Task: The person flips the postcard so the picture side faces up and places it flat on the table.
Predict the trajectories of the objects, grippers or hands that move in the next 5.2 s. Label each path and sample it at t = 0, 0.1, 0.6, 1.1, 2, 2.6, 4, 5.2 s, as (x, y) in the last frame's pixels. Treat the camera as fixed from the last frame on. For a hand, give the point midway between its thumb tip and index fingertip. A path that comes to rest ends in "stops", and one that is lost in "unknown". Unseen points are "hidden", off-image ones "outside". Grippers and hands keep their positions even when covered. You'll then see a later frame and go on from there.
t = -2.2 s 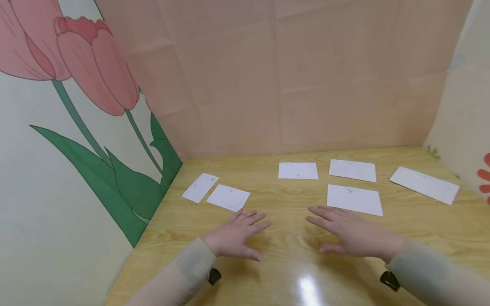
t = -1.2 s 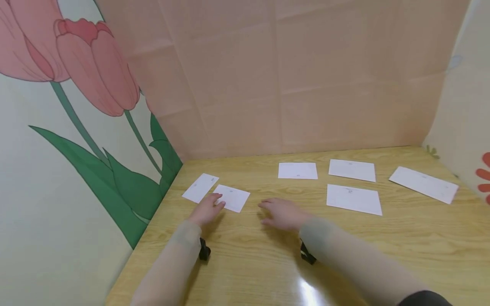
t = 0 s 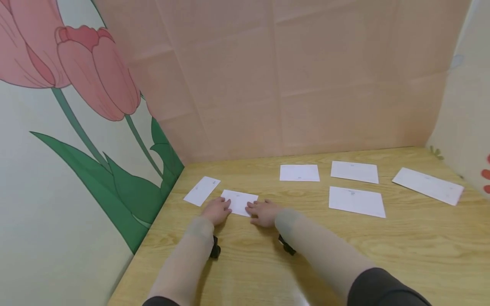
teal postcard with white back: (238, 203) (240, 203) (253, 206) (269, 211) (292, 221) (301, 226) stops
left hand: (240, 205) (241, 206) (255, 210) (270, 214) (289, 228) (298, 237) (292, 223) (292, 223)
right hand: (256, 215) (258, 215) (275, 216) (294, 221) (322, 231) (330, 238) (325, 224) (325, 223)

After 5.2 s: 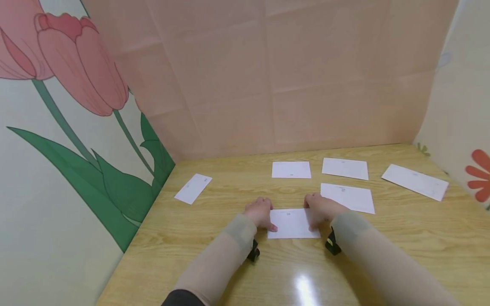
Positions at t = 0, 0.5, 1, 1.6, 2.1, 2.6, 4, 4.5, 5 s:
teal postcard with white back: (293, 224) (293, 223) (293, 222) (291, 217) (290, 211) (289, 205) (288, 205) (288, 208) (288, 215)
left hand: (284, 220) (284, 219) (283, 217) (278, 213) (277, 211) (272, 201) (277, 206) (277, 207) (277, 214)
right hand: (317, 220) (317, 219) (317, 217) (319, 212) (319, 209) (320, 203) (325, 205) (318, 205) (315, 214)

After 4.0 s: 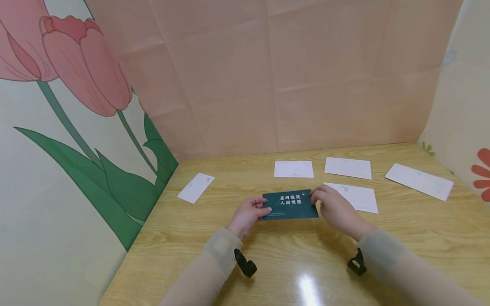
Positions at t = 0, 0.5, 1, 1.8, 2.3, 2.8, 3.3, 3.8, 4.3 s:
teal postcard with white back: (290, 205) (290, 208) (289, 214) (288, 215) (288, 217) (288, 218) (288, 218) (285, 216) (268, 203)
left hand: (278, 205) (279, 207) (279, 213) (277, 208) (278, 212) (277, 212) (285, 214) (305, 239) (287, 224)
right hand: (327, 205) (319, 205) (317, 213) (312, 209) (312, 213) (313, 214) (312, 216) (311, 215) (319, 211)

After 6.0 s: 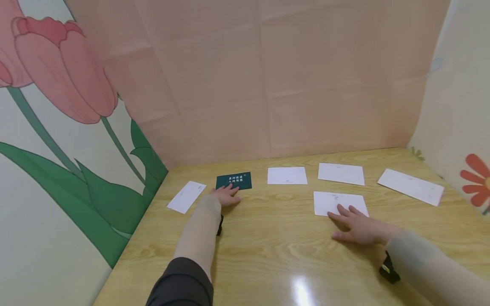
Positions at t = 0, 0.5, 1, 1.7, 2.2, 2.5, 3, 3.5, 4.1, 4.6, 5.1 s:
red postcard with white back: (341, 205) (329, 212) (315, 217) (290, 228) (286, 235) stops
right hand: (339, 226) (329, 235) (314, 242) (289, 257) (294, 260) (307, 250) (311, 234) stops

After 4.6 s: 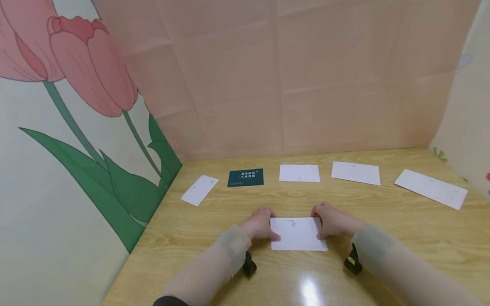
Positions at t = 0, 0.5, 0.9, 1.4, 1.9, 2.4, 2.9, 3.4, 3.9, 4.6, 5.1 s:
red postcard with white back: (298, 234) (298, 234) (297, 232) (296, 231) (296, 227) (295, 220) (294, 216) (293, 214) (294, 220) (295, 226) (296, 228)
left hand: (287, 228) (287, 229) (286, 223) (284, 219) (280, 214) (279, 212) (283, 216) (283, 216) (282, 221) stops
right hand: (323, 229) (323, 229) (323, 224) (323, 222) (323, 216) (327, 215) (328, 221) (325, 205) (322, 212) (321, 221) (321, 223)

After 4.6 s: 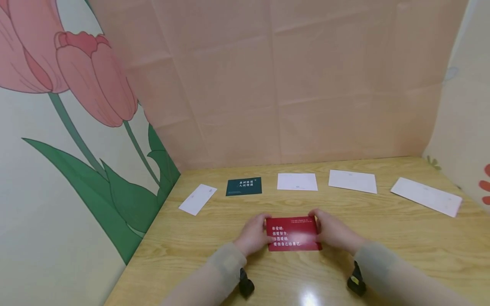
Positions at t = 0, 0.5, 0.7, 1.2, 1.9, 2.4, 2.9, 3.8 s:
red postcard with white back: (293, 234) (294, 235) (294, 235) (294, 235) (294, 235) (294, 235) (294, 235) (267, 226)
left hand: (283, 228) (282, 230) (281, 230) (293, 240) (305, 259) (307, 262) unknown
right hand: (319, 229) (319, 230) (320, 231) (316, 235) (310, 253) (310, 256) (309, 256) (308, 239)

